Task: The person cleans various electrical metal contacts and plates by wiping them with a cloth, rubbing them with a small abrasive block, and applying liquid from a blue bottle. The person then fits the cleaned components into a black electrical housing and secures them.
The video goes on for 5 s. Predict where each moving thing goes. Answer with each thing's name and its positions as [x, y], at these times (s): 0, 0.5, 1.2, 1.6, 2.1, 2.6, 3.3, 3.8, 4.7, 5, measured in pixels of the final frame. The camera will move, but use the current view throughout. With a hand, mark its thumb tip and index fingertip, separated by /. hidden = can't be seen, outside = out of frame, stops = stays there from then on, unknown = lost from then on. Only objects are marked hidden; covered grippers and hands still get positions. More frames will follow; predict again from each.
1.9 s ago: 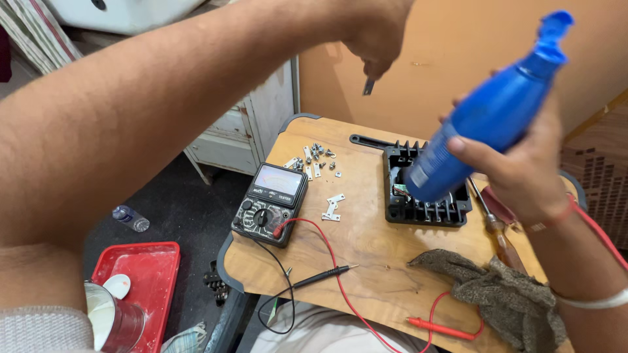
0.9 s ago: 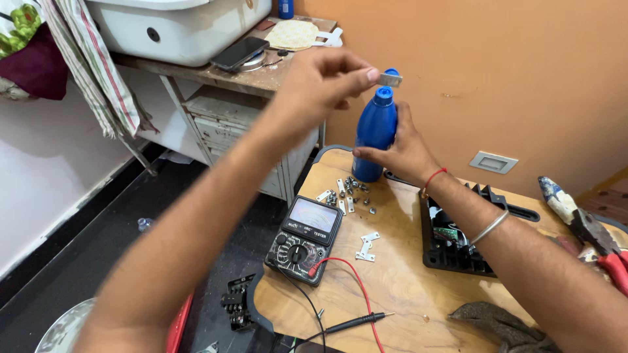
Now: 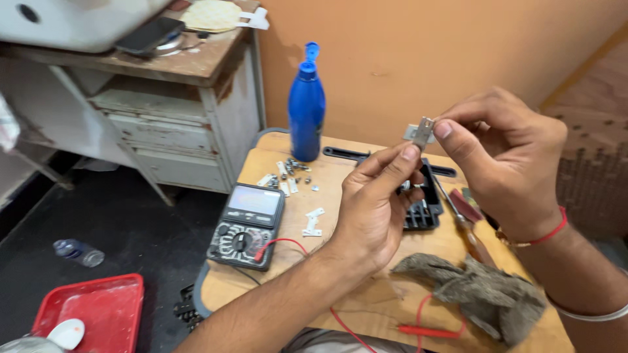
small metal contact plate: [423, 132] [433, 183] hidden hidden hidden hidden hidden hidden [446, 240] [440, 245]
grey-brown cloth rag: [481, 292] [436, 273] [474, 280] [470, 284] [462, 291] [482, 301] [464, 315] [463, 318] [467, 321] [466, 323]
left hand: [406, 155]/[412, 153] [426, 203]/[428, 202] [450, 249]/[449, 251] [454, 254]/[453, 254] [457, 257]/[451, 253] [456, 306]/[446, 275] [439, 268]/[433, 256] [445, 249]/[437, 241] [451, 289]/[434, 268] [441, 256]/[437, 242]
right hand: [443, 124]/[443, 123] [434, 289]/[431, 258] [475, 251]/[468, 233] [468, 252]/[466, 227] [471, 261]/[470, 246] [526, 236]/[519, 236] [457, 246]/[452, 232] [462, 251]/[457, 240] [459, 253]/[457, 243] [455, 258]/[456, 248]

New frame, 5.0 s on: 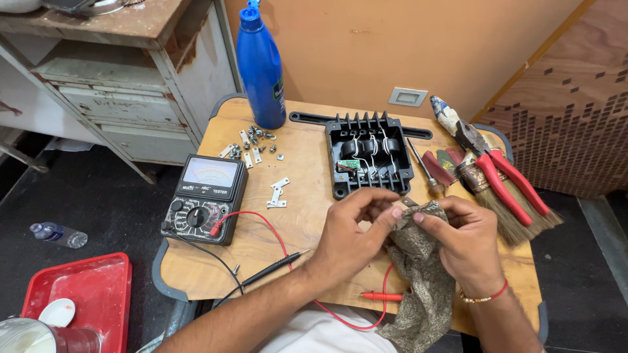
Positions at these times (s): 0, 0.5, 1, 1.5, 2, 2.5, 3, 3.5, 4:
grey-brown cloth rag: [424, 279] [423, 278] [423, 279] [427, 278] [424, 278] [416, 278] [385, 235] [386, 231] [382, 230]
left hand: [399, 215]/[397, 200] [389, 202]/[384, 205] [402, 212]/[397, 208] [398, 228]/[399, 221] [397, 238]/[395, 227] [381, 235]/[388, 210] [325, 259]/[329, 250] [352, 274]/[347, 252] [336, 290]/[335, 262]
right hand: [421, 217]/[423, 206] [416, 220]/[403, 211] [418, 218]/[416, 209] [429, 217]/[434, 204] [428, 209]/[428, 200] [415, 227]/[413, 216] [376, 264]/[358, 258] [393, 257]/[372, 247] [378, 272]/[366, 263]

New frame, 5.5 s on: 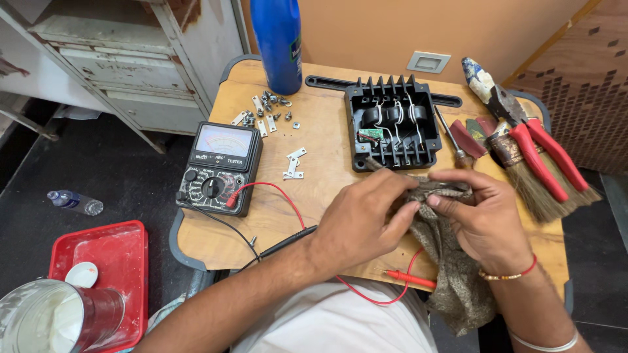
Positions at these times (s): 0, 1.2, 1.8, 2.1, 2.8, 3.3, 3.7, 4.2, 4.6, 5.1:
small metal contact plate: hidden [420, 185] [422, 185] hidden hidden hidden hidden hidden [435, 203] [364, 151]
grey-brown cloth rag: [451, 260] [444, 241] [446, 228] [443, 247] [451, 258] [449, 247] [451, 250] [449, 255] [452, 259] [461, 256]
left hand: [415, 209]/[413, 188] [407, 181]/[408, 187] [410, 182]/[409, 187] [425, 203]/[417, 206] [430, 212]/[432, 200] [437, 198]/[425, 193] [438, 204]/[429, 202] [430, 203]/[425, 196] [429, 206]/[423, 206] [359, 157]/[354, 158]
right hand: [436, 199]/[436, 176] [467, 184]/[448, 172] [507, 180]/[478, 160] [436, 210]/[439, 187] [446, 218]/[458, 200] [449, 209]/[451, 179] [455, 206]/[493, 189] [451, 214]/[488, 191] [448, 206]/[494, 192] [495, 190]/[497, 187]

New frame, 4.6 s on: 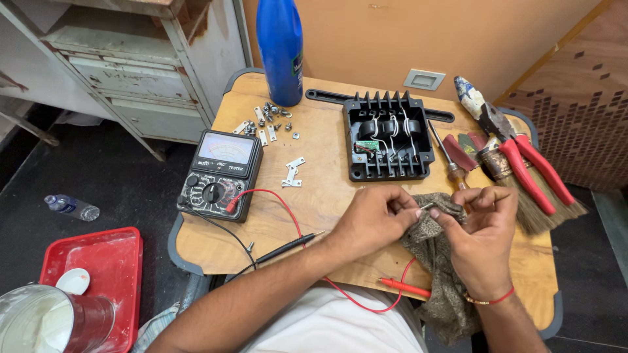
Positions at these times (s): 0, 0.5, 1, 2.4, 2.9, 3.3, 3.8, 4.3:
small metal contact plate: [425, 210] [358, 160] [329, 171] [416, 182] [414, 182] [412, 180] [410, 179] [411, 174]
grey-brown cloth rag: [440, 263] [447, 261] [439, 263] [386, 229] stops
left hand: [419, 212]/[414, 213] [354, 165]/[349, 166] [320, 161]/[320, 157] [391, 193]/[407, 157] [396, 192]/[412, 156] [394, 188]/[410, 155] [389, 190]/[411, 154] [390, 182]/[411, 152]
right hand: [436, 213]/[478, 200] [480, 199]/[481, 196] [460, 204]/[463, 199] [425, 189]/[414, 200] [421, 185]/[411, 198] [416, 186]/[408, 199] [415, 186]/[408, 196] [418, 184]/[422, 185]

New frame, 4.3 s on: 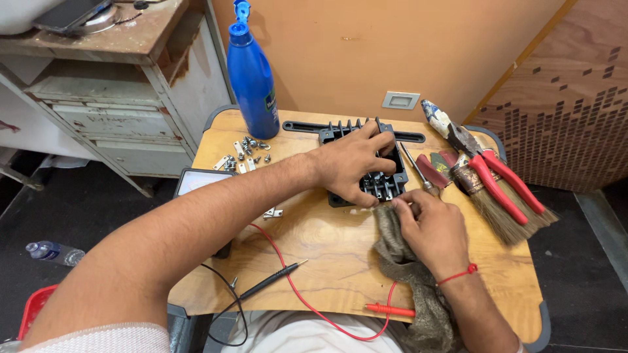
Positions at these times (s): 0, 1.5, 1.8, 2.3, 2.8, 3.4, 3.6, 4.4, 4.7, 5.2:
small metal screw: hidden hidden hidden hidden [283, 151] [321, 207] [336, 218] [355, 219] [353, 219] [356, 228]
dark red abrasive block: [432, 172] [432, 172] [432, 172] [432, 172] [432, 172] [432, 172] [432, 172] [432, 172] [421, 167] [445, 200]
left hand: [369, 203]/[385, 173] [246, 168]/[242, 158] [242, 168]/[236, 165] [228, 161]/[225, 158] [220, 155]/[219, 151] [317, 217]/[316, 209] [331, 228]/[325, 216] [350, 220]/[352, 221] [347, 224]/[347, 222] [350, 234]/[350, 229]
right hand: [396, 202]/[400, 203] [402, 228]/[408, 220] [339, 207]/[349, 184] [259, 161]/[257, 157] [289, 145]/[282, 145] [333, 211]/[324, 197] [354, 226]/[350, 208] [396, 210]/[395, 197] [430, 175]/[436, 160] [441, 202]/[437, 208]

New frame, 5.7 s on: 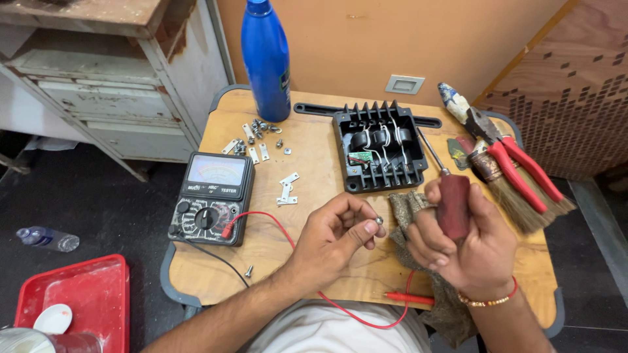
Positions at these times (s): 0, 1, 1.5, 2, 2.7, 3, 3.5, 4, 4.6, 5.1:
small metal screw: [379, 221] [384, 229] [377, 221] [373, 224] [387, 240] [396, 249] [390, 242] [393, 251] [394, 244] [391, 239]
dark red abrasive block: [453, 206] [404, 227] [416, 215] [391, 226] [399, 241] [403, 250] [400, 244] [398, 238] [402, 232] [418, 244]
left hand: [372, 225]/[374, 220] [379, 232]/[380, 229] [372, 227]/[372, 221] [369, 224]/[369, 219] [382, 244]/[381, 235] [389, 256]/[394, 241] [386, 251]/[390, 239] [382, 249]/[387, 242] [386, 248]/[387, 236] [382, 239]/[386, 230]
right hand: [481, 187]/[438, 207] [416, 214]/[407, 199] [430, 230]/[436, 222] [416, 245]/[411, 232] [408, 239]/[411, 209] [414, 234]/[416, 223] [411, 228]/[415, 218] [411, 226]/[420, 217] [413, 226]/[428, 219] [436, 231]/[450, 220]

